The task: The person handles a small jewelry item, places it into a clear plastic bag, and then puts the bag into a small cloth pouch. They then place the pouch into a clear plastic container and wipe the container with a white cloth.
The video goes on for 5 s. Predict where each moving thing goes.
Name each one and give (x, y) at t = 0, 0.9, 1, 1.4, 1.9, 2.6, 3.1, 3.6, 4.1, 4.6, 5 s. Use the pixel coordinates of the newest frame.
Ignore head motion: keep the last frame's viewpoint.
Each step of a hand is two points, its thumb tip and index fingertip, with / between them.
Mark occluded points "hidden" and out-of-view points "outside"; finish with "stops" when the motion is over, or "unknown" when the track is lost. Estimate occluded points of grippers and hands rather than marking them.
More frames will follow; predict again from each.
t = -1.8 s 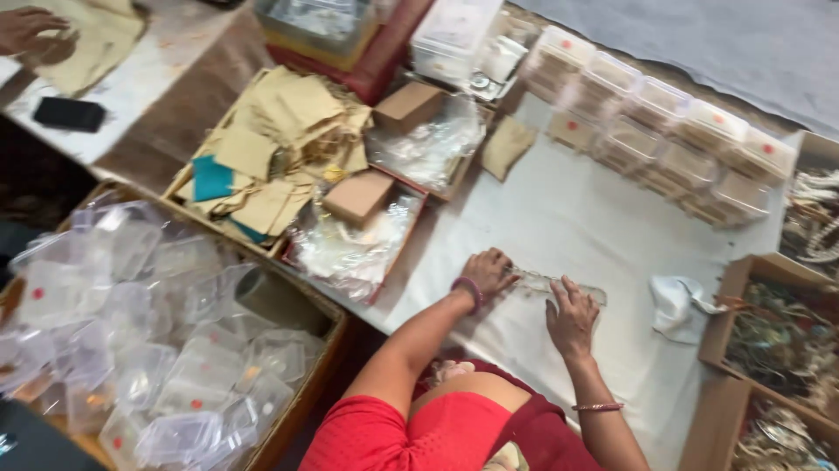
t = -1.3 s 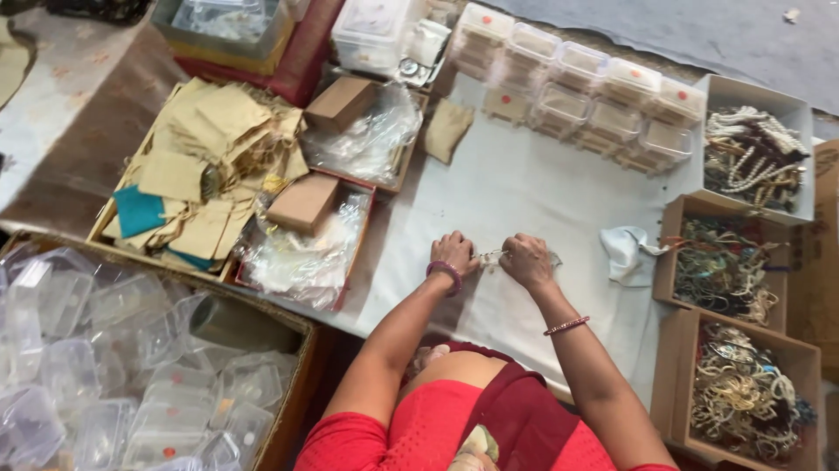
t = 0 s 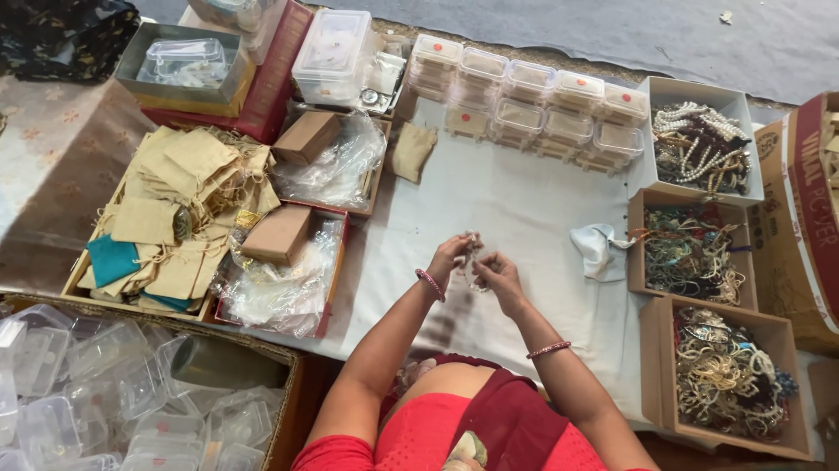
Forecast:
beaded metal necklace: (472, 262) (478, 267) (474, 260) (474, 247) (474, 254) (492, 267) (489, 261) (487, 272) (488, 276) stops
left hand: (467, 238)/(478, 236) (480, 250)/(483, 246) (474, 244)/(477, 235) (479, 259)/(472, 241) (482, 266)/(475, 253) (490, 267)/(488, 266) (498, 269)/(488, 266) (496, 288)/(485, 249) (375, 271)/(361, 259) (311, 264)/(304, 261) (276, 257)/(272, 256)
right hand: (477, 263)/(481, 263) (488, 254)/(489, 254) (483, 259)/(485, 254) (477, 265)/(479, 259) (487, 263)/(490, 256) (503, 253)/(488, 249) (499, 254)/(483, 253) (498, 255)/(481, 247) (496, 257)/(485, 260) stops

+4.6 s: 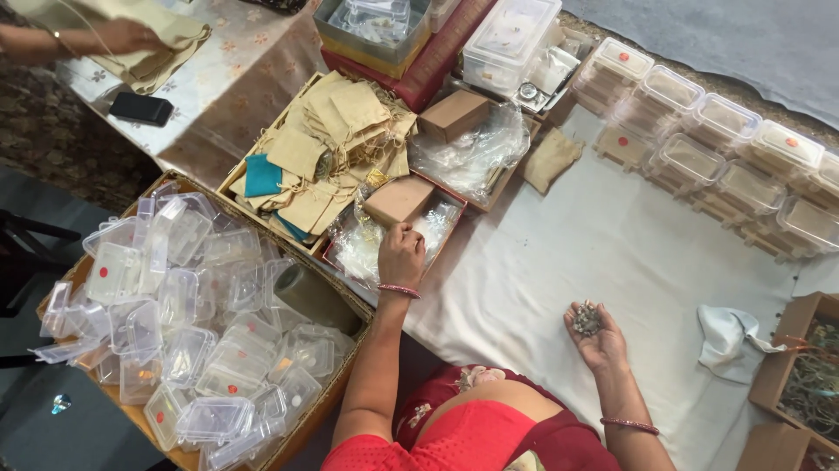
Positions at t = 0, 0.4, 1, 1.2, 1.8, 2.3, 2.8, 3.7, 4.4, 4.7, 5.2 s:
left hand: (424, 242)/(419, 237) (398, 226)/(395, 223) (432, 216)/(431, 202) (445, 209)/(446, 204) (439, 213)/(433, 213) (445, 187)/(443, 183) (453, 187)/(462, 186) (442, 172)/(447, 174) (455, 187)/(438, 172) (453, 176)/(438, 167) (469, 157)/(465, 152)

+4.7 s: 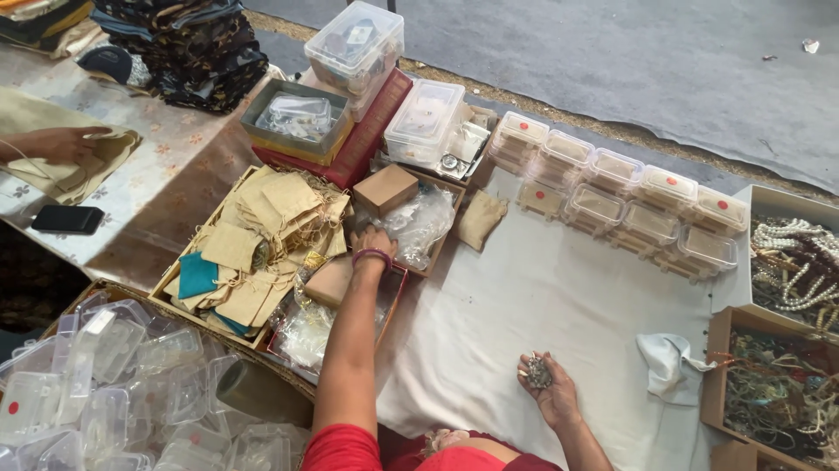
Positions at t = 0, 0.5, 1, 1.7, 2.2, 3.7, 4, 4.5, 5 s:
left hand: (396, 240)/(381, 233) (407, 223)/(402, 218) (374, 215)/(373, 215) (391, 224)/(384, 218) (459, 225)/(444, 207) (451, 248)/(436, 232) (437, 229)/(421, 223) (443, 233)/(421, 215) (436, 233)/(430, 231)

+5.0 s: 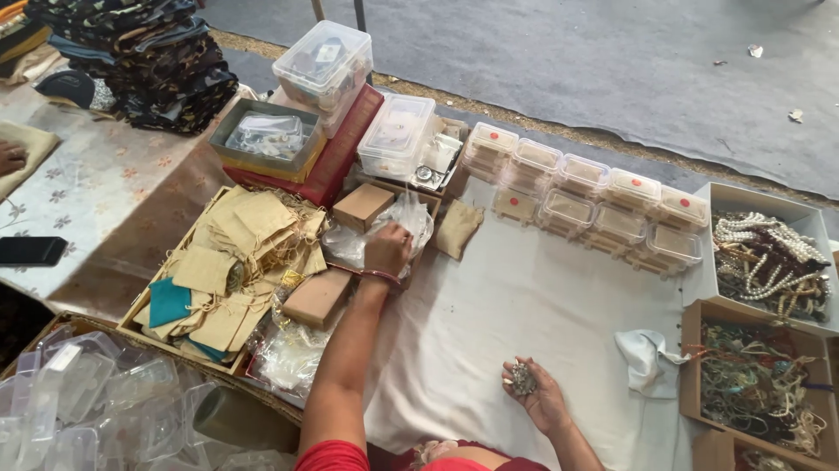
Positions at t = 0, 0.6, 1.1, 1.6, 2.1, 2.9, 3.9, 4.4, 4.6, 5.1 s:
beaded metal necklace: (522, 379) (523, 379) (515, 355) (499, 359) (488, 346) hidden (437, 358) (492, 376) stops
small clear plastic bag: (410, 220) (482, 288) (493, 330) (451, 331) (463, 349) (474, 343) (446, 357) (490, 368) (491, 365) (463, 379)
small clear plastic bag: hidden hidden (489, 320) (427, 307) (431, 311) (437, 319) (415, 318) (419, 331) (419, 331) (429, 318)
left hand: (412, 238)/(407, 237) (459, 300)/(476, 294) (470, 338)/(472, 322) (414, 317)/(417, 306) (453, 345)/(444, 307) (368, 339)/(370, 318) (407, 341)/(409, 325) (480, 340)/(457, 313) (484, 338)/(480, 337) (450, 325)/(439, 307)
right hand: (534, 360)/(517, 358) (533, 360)/(519, 359) (529, 340)/(515, 338) (503, 339)/(495, 339) (498, 329)/(488, 320) (428, 368)/(417, 329) (432, 344)/(424, 339) (490, 358)/(483, 355) (495, 353)/(487, 354) (489, 349)/(491, 355)

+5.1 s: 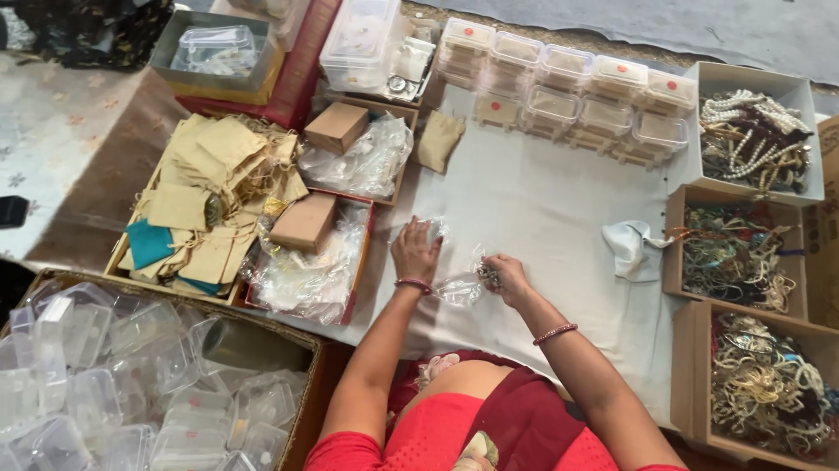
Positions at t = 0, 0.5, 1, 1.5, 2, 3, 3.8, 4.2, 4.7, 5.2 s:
beaded metal necklace: (489, 276) (489, 280) (488, 280) (489, 281) hidden hidden (507, 258) (530, 238) (516, 230) (508, 247)
small clear plastic bag: (460, 288) (458, 293) (458, 295) (459, 294) (428, 287) hidden (486, 264) (506, 238) (512, 238) (509, 246)
small clear plastic bag: (422, 234) (414, 216) (415, 215) (415, 215) (415, 214) (399, 225) stops
left hand: (443, 237)/(431, 223) (426, 234)/(395, 212) (416, 250)/(386, 216) (422, 244)/(396, 218) (419, 258)/(414, 241) (368, 253)/(364, 245) (480, 238)/(476, 227) (496, 231)/(505, 211) (504, 229)/(519, 206) (499, 224)/(511, 210)
right hand: (483, 257)/(485, 262) (482, 261)/(482, 268) (483, 262)/(480, 266) (483, 263)/(481, 267) (444, 260)/(416, 223) (398, 293)/(390, 243) (493, 249)/(496, 249) (536, 215)/(525, 214) (530, 226)/(524, 216) (517, 236)/(523, 234)

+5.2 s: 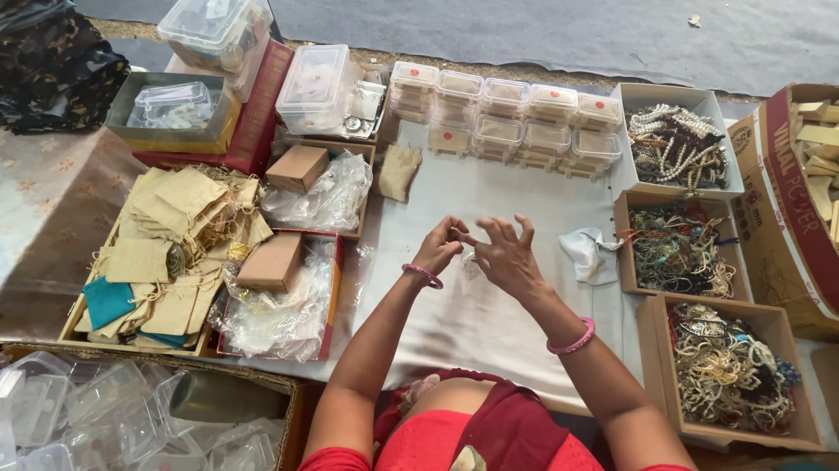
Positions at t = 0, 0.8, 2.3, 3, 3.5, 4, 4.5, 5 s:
beaded metal necklace: (468, 266) (442, 260) (451, 265) (461, 264) (458, 263) (454, 260) (457, 256) (468, 247)
small clear plastic bag: (469, 264) (464, 253) (479, 253) (484, 257) (484, 263) (483, 257) (486, 254) (490, 244)
left hand: (458, 246)/(468, 232) (427, 240)/(454, 235) (454, 248)/(458, 243) (456, 248)/(462, 245) (459, 260)/(464, 249) (454, 252)/(461, 240) (453, 248)/(464, 240) (467, 253)/(469, 240)
right hand: (475, 254)/(479, 251) (483, 241)/(479, 236) (494, 252)/(496, 234) (500, 242)/(493, 233) (508, 254)/(500, 245) (513, 257)/(502, 241) (531, 248)/(522, 244) (533, 247)/(532, 233)

